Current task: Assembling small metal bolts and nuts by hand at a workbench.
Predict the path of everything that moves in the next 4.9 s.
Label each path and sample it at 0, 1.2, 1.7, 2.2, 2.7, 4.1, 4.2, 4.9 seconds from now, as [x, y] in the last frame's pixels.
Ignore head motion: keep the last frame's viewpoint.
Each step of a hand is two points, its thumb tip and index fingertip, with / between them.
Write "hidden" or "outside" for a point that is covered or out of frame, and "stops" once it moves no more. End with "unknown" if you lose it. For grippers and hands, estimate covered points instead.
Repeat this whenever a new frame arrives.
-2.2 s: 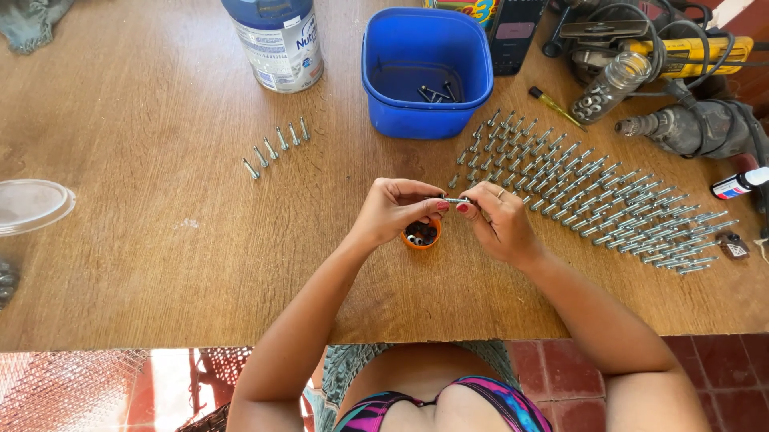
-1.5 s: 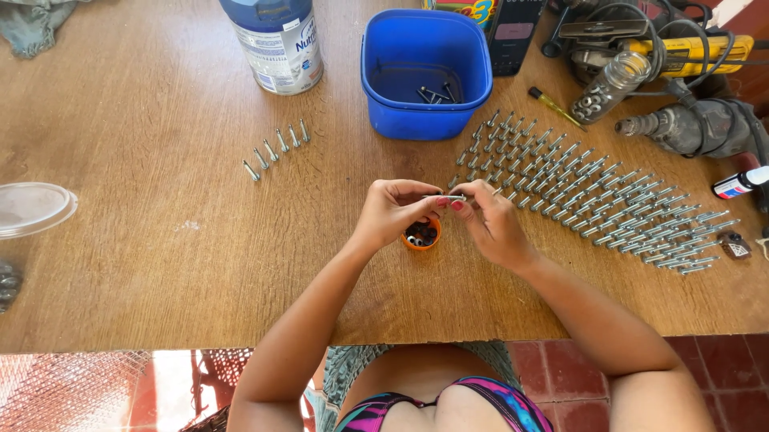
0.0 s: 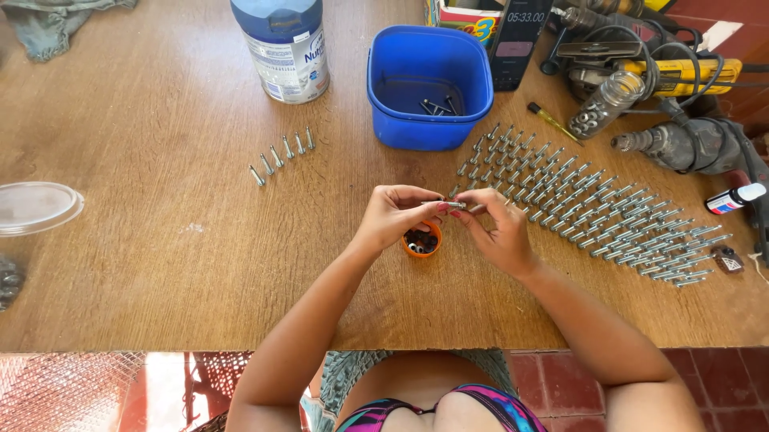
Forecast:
right hand: [455, 208]/[458, 195] [456, 209]/[456, 198] [463, 206]/[459, 215] [464, 205]/[456, 201] [458, 211]/[458, 204] [460, 212]/[460, 220] [459, 212]/[461, 230] [455, 216]/[457, 207]

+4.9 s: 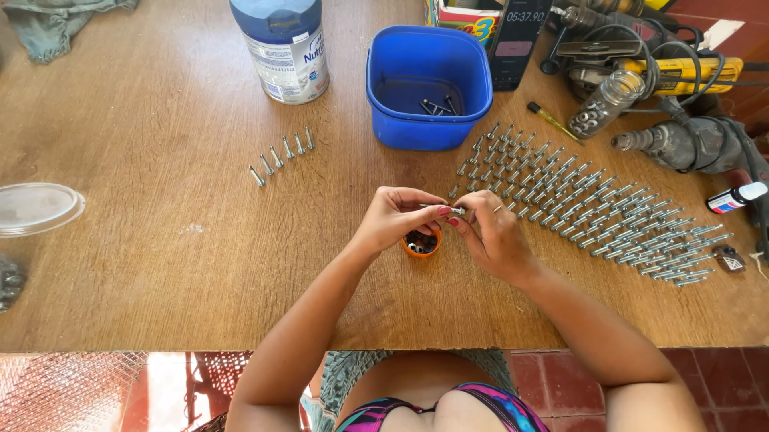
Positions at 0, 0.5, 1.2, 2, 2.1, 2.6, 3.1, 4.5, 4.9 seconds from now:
left hand: [445, 212]/[444, 201] [449, 219]/[448, 207] [445, 212]/[444, 199] [453, 226]/[462, 218] [451, 226]/[459, 218] [456, 221]/[456, 208] [456, 217]/[455, 203] [459, 223]/[462, 213] [455, 217]/[458, 206]
right hand: [456, 217]/[458, 208] [462, 216]/[460, 218] [459, 212]/[458, 211] [462, 203]/[485, 235] [463, 200]/[486, 232] [476, 195]/[475, 226] [454, 225]/[438, 219] [451, 231]/[451, 226] [453, 223]/[438, 214]

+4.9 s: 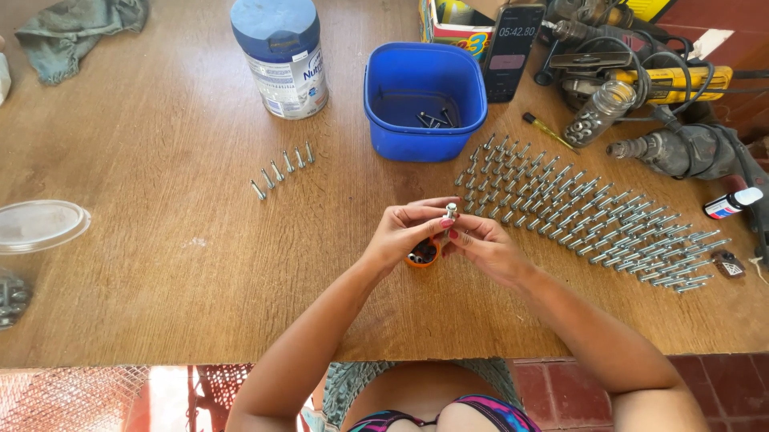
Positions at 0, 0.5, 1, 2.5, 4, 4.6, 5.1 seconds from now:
right hand: [449, 231]/[434, 223] [445, 237]/[446, 231] [448, 229]/[432, 218] [443, 242]/[451, 237] [450, 234]/[434, 228] [438, 244]/[445, 239] [454, 233]/[437, 225]

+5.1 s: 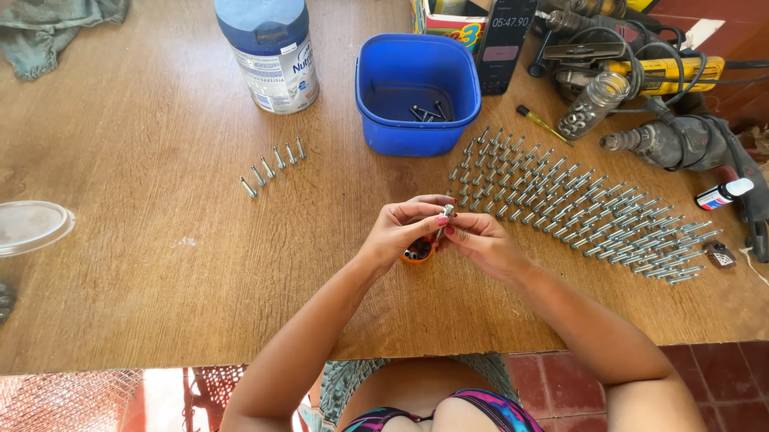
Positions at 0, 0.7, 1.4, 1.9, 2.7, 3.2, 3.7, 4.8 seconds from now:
right hand: [448, 229]/[430, 221] [442, 247]/[453, 233] [447, 230]/[436, 225] [439, 247]/[453, 236] [435, 240]/[441, 231] [440, 224]/[430, 216] [434, 237]/[434, 228] [436, 240]/[438, 230]

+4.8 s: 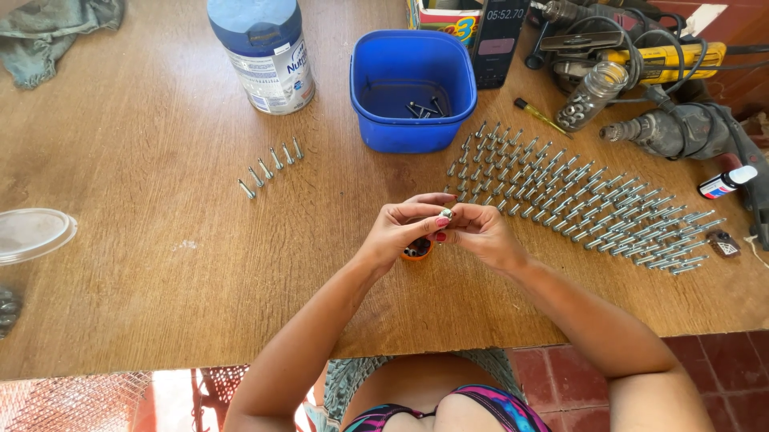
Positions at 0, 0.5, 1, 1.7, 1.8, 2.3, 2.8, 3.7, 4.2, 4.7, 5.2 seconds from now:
silver hex-head bolt: [445, 217] [440, 214] [441, 217] [439, 220] [439, 221] [441, 215] [445, 220] [440, 215] [433, 211] [441, 202] [442, 196]
left hand: [447, 223]/[449, 212] [440, 215]/[444, 204] [446, 219]/[450, 209] [439, 215]/[443, 206] [442, 215]/[446, 207] [442, 217]/[445, 207] [447, 225]/[450, 214] [440, 217]/[444, 205] [437, 209]/[441, 197] [443, 239]/[437, 199] [413, 247]/[416, 239]
right hand: [433, 237]/[435, 227] [438, 224]/[429, 216] [434, 236]/[441, 224] [436, 231]/[432, 221] [434, 233]/[431, 222] [434, 229]/[426, 218] [433, 239]/[434, 229] [434, 227]/[428, 219] [437, 224]/[429, 214] [441, 217]/[439, 206] [442, 213]/[440, 204]

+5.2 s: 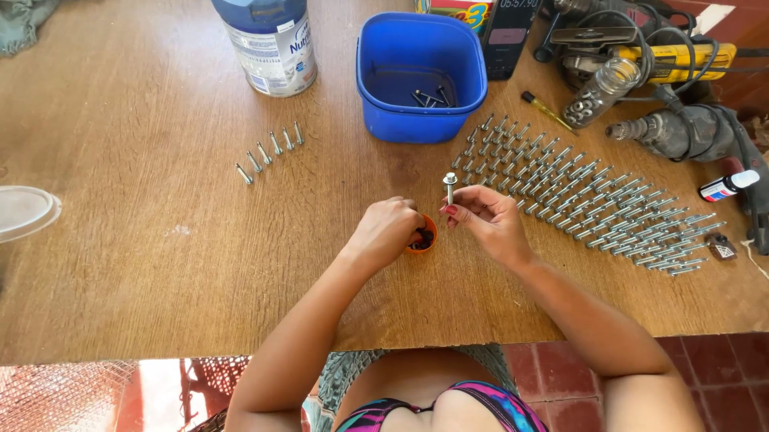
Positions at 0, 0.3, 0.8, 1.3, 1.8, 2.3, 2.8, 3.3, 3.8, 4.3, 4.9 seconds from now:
silver hex-head bolt: [449, 190] [448, 144] [398, 89] [398, 93] [400, 98] [401, 104] stops
silver hex-head bolt: [298, 133] [298, 133] [298, 133] [295, 132] [332, 130] [448, 190] [448, 197] [447, 195] [451, 205] [442, 193] [445, 192]
left hand: [415, 241]/[418, 232] [414, 229]/[415, 229] [402, 232]/[414, 239] [414, 225]/[421, 232] [424, 224]/[418, 223] [432, 192]/[430, 182] [438, 195]/[434, 187] [442, 205]/[435, 185] [448, 215]/[442, 196] [442, 205]/[434, 187] [440, 204]/[433, 187]
right hand: [449, 208]/[446, 198] [446, 162]/[445, 151] [401, 76]/[396, 77] [301, 133]/[288, 112] [328, 136]/[327, 121] [447, 200]/[442, 178] [449, 203]/[445, 190] [464, 194]/[458, 190] [457, 202]/[460, 183] [465, 194]/[456, 190] [462, 195]/[460, 183]

